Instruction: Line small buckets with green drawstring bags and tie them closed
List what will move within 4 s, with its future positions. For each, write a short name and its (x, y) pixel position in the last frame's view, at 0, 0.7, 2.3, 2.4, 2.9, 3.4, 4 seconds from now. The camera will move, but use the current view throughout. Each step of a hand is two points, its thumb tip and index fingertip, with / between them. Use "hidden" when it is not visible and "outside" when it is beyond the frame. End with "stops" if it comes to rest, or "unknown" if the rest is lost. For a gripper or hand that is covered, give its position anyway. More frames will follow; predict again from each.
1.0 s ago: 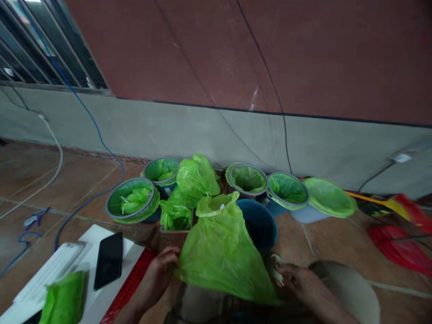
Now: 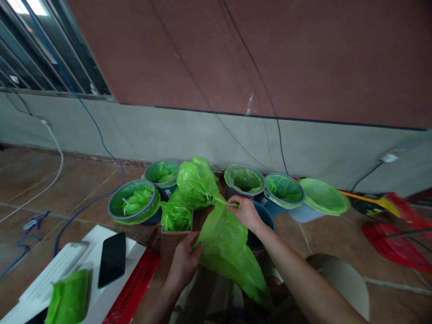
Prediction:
green drawstring bag: (228, 248) (216, 252) (250, 215) (236, 215) (234, 230) (211, 190) (212, 176)
left hand: (205, 244)/(202, 233) (171, 246)/(173, 241) unknown

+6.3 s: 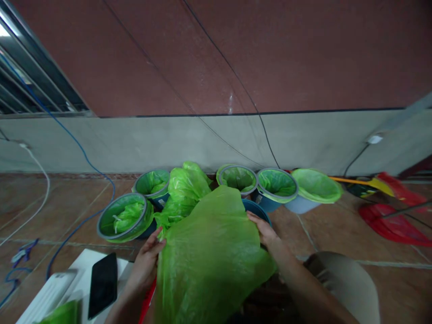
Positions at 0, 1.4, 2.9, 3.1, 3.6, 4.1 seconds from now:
green drawstring bag: (211, 257) (227, 240) (248, 227) (251, 229) (255, 223) (248, 225)
left hand: (169, 241)/(165, 227) (167, 209)/(164, 208) unknown

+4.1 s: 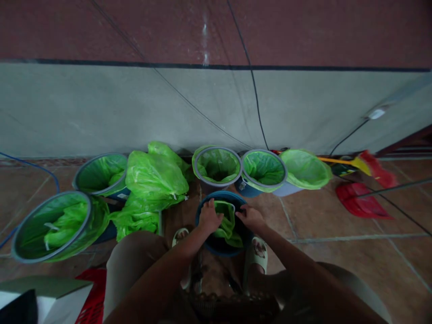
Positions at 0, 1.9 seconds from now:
green drawstring bag: (227, 224) (231, 235)
left hand: (222, 213)/(212, 199) (219, 234)/(220, 229)

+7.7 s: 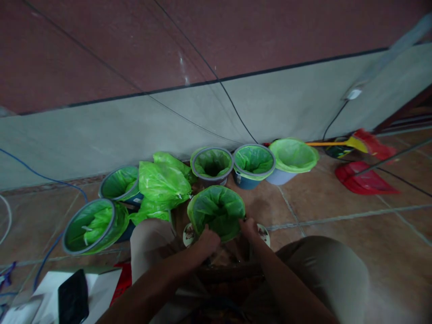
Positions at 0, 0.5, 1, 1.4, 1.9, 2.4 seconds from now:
green drawstring bag: (217, 212) (220, 214) (223, 218) (220, 216) (221, 220) (222, 219)
left hand: (215, 242)/(215, 244) (191, 203)/(185, 200) unknown
right hand: (241, 220)/(242, 218) (251, 206)/(251, 208) (243, 213)/(246, 214) (230, 182)/(230, 186) (227, 195)/(225, 192) (233, 196)/(236, 193)

